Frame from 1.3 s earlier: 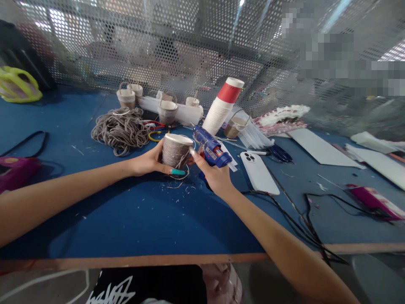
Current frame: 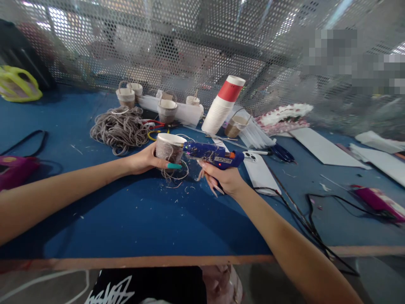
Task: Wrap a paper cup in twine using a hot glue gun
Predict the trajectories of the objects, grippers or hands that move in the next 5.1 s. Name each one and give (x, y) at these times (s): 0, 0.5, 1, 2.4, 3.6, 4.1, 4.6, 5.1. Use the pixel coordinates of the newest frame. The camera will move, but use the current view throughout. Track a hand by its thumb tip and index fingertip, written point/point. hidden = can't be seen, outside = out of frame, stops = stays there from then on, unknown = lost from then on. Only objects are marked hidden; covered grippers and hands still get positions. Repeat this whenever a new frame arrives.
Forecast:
blue hot glue gun: (214, 155) (213, 155) (215, 155) (220, 152) (220, 149) (220, 150) (220, 151) (216, 148)
left hand: (171, 167)/(180, 147) (171, 167)/(177, 146) (169, 163)/(177, 149) (165, 162)/(177, 146) (164, 161)/(177, 146) (165, 161)/(177, 148) (166, 160)/(177, 147) (163, 161)/(178, 150)
right hand: (195, 161)/(213, 183) (192, 163)/(214, 182) (194, 161)/(216, 183) (197, 160)/(219, 181) (204, 157)/(217, 171) (203, 158)/(215, 170) (198, 158)/(218, 178) (200, 155)/(214, 173)

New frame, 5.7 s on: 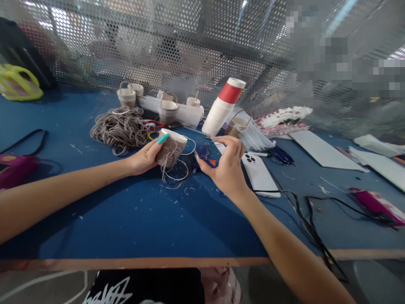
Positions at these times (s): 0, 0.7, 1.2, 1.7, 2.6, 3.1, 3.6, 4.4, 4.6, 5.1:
twine-wrapped paper cup: (170, 149) (173, 151) (172, 151) (172, 154) (171, 155) (169, 152) (167, 150) (164, 146) stops
left hand: (164, 141)/(177, 140) (168, 146)/(179, 146) (169, 140)/(179, 146) (171, 139)/(179, 149) stops
right hand: (198, 157)/(214, 142) (188, 172)/(192, 175) (196, 177)/(198, 173) (206, 181)/(206, 185) (201, 179)/(203, 179) (206, 180)/(209, 187) (198, 178)/(200, 182) (197, 176)/(199, 179) (202, 177)/(204, 183) (191, 177)/(190, 173)

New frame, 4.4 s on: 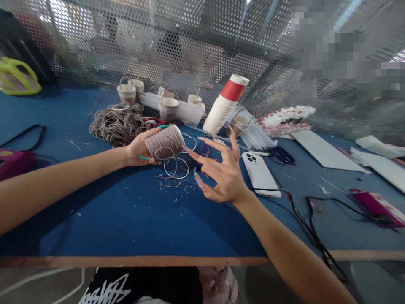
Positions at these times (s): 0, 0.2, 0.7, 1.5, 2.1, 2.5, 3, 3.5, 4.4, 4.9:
left hand: (164, 128)/(175, 142) (162, 127)/(175, 141) (162, 126)/(177, 142) (160, 126)/(177, 141) (162, 128)/(178, 143) (162, 128)/(177, 144) (164, 129)/(176, 146) (159, 132)/(171, 146) (158, 133)/(173, 148) (158, 135)/(172, 148)
right hand: (198, 174)/(199, 177) (202, 175)/(205, 182) (192, 175)/(191, 171) (190, 175)/(193, 172) (187, 180)/(190, 174) (192, 178)/(193, 168) (186, 179)/(189, 167) (196, 171)/(199, 163) (190, 175)/(190, 168) (193, 174)/(191, 174)

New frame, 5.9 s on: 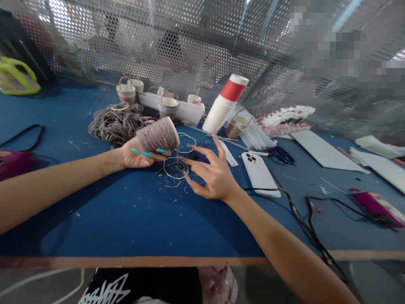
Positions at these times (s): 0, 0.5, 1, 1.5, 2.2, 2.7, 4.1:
twine-wrapped paper cup: (158, 136) (167, 148) (161, 138) (170, 149) (170, 147) (165, 137) (174, 152)
left hand: (162, 140)/(175, 147) (164, 134)/(179, 141) (158, 133)/(170, 141) (163, 134)/(176, 141) (164, 131)/(176, 138) (160, 131)/(169, 141) (175, 167)/(182, 147)
right hand: (190, 176)/(188, 174) (191, 180)/(194, 171) (191, 176)/(194, 173) (198, 180)/(201, 171) (193, 173)/(195, 169) (192, 167)/(198, 159) (178, 172)/(189, 143)

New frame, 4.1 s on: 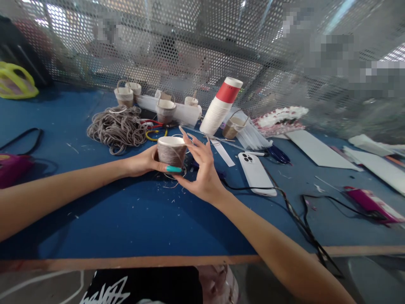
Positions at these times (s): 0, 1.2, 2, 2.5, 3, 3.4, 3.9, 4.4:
twine-wrapped paper cup: (171, 153) (170, 147) (170, 148) (169, 148) (168, 146) (168, 145) (167, 143) (165, 141)
blue hot glue gun: (194, 166) (228, 145) (221, 150) stops
left hand: (172, 168)/(180, 148) (166, 138)/(168, 138) (168, 137)/(169, 138) (167, 137)/(170, 137) (164, 135)/(167, 136) (162, 133)/(167, 134) (161, 130)/(168, 133) (159, 128)/(164, 133)
right hand: (176, 173)/(185, 144) (208, 149)/(214, 162) (204, 157)/(214, 171) (205, 157)/(215, 171) (206, 159)/(215, 170) (206, 159)/(214, 169) (205, 160)/(215, 171) (205, 161)/(217, 172)

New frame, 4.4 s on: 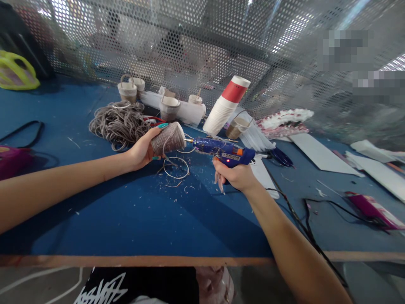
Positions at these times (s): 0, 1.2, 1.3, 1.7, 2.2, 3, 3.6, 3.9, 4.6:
twine-wrapped paper cup: (168, 139) (166, 137) (165, 137) (164, 136) (163, 136) (163, 136) (172, 135) (173, 142) (174, 147)
blue hot glue gun: (225, 152) (223, 153) (223, 153) (222, 153) (221, 154) (218, 154) (205, 159) (207, 166) (207, 166)
left hand: (163, 125)/(168, 131) (159, 123)/(167, 128) (158, 123)/(166, 128) (157, 121)/(164, 129) (157, 121)/(164, 128) (157, 123)/(165, 130) (163, 127)/(170, 131) (171, 134)/(172, 133) (173, 137)/(174, 136)
right hand: (209, 161)/(221, 173) (208, 164)/(216, 171) (208, 164)/(216, 172) (209, 164)/(216, 171) (209, 165)/(216, 172) (207, 165)/(216, 174) (194, 174)/(209, 154) (199, 162)/(210, 139) (205, 172)/(203, 163)

